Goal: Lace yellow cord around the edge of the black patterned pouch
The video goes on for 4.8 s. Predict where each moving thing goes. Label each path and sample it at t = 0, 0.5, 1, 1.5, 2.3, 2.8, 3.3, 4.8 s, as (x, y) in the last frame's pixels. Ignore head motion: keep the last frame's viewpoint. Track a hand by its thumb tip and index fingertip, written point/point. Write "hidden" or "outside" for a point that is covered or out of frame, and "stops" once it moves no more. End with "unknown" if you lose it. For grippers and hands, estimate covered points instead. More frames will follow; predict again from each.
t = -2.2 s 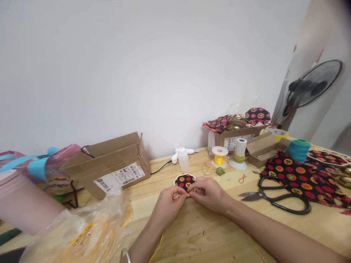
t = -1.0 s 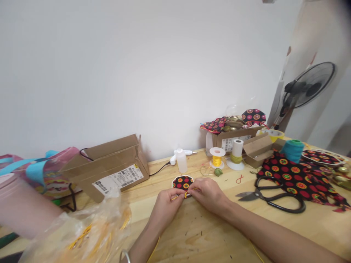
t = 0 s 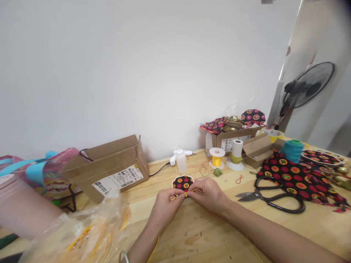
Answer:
yellow cord: (186, 195) (186, 195) (186, 195) (183, 189) (185, 194) (184, 192) (185, 192) (186, 192)
right hand: (189, 191)/(188, 193) (190, 193)/(190, 195) (190, 190)/(189, 194) (193, 179)/(196, 187) (188, 196)/(182, 191) (187, 194)/(186, 197) (187, 192)/(188, 202) (198, 178)/(196, 182)

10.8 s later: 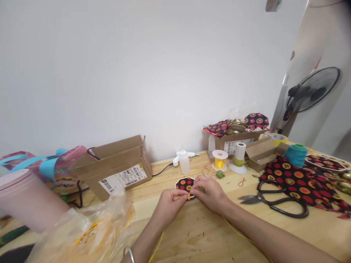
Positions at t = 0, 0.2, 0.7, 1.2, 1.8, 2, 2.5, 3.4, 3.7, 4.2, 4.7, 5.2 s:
left hand: (189, 195)/(192, 195) (189, 194)/(192, 194) (188, 193)/(189, 196) (189, 194)/(189, 198) (186, 192)/(187, 188) (184, 189)/(188, 189) (186, 192)/(191, 196) (187, 191)/(187, 203) (187, 191)/(186, 203) (186, 190)/(185, 203) (186, 190)/(187, 201) (185, 190)/(188, 199)
right hand: (191, 191)/(191, 194) (191, 190)/(191, 193) (191, 190)/(191, 192) (191, 190)/(191, 192) (200, 173)/(203, 178) (200, 173)/(201, 176) (187, 181)/(185, 183) (186, 187)/(183, 192) (184, 191)/(182, 192) stops

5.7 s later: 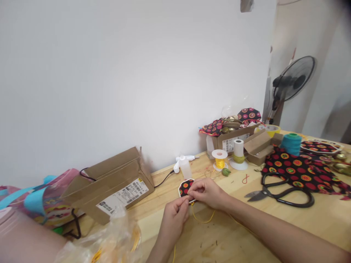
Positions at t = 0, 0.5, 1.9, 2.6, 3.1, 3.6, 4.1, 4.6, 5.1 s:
left hand: (190, 198)/(196, 199) (190, 197)/(195, 203) (188, 196)/(193, 205) (186, 209)/(193, 208) (188, 202)/(193, 208) (189, 201)/(193, 207) (190, 202)/(194, 207) (190, 202)/(194, 211) (189, 200)/(192, 201)
right hand: (190, 193)/(188, 198) (190, 195)/(188, 201) (350, 142)/(346, 125) (197, 210)/(198, 215) (196, 203)/(198, 209) (195, 190)/(199, 202) (196, 188)/(197, 197) (196, 189)/(197, 198) (198, 185)/(196, 192)

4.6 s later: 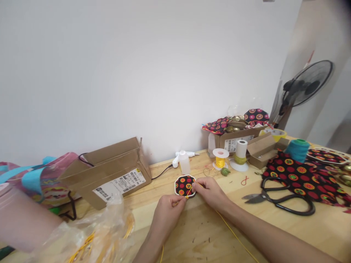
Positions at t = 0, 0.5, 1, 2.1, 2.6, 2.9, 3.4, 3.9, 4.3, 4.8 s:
left hand: (187, 197)/(190, 206) (186, 195)/(188, 196) (187, 199)/(192, 207) (188, 196)/(186, 187) (187, 198)/(185, 189) (187, 200)/(187, 193) (185, 199)/(188, 193) (187, 196)/(192, 197) (184, 196)/(188, 201) (185, 195)/(190, 200)
right hand: (194, 184)/(194, 193) (197, 181)/(194, 187) (191, 203)/(180, 197) (190, 196)/(188, 204) (208, 190)/(211, 194) unknown

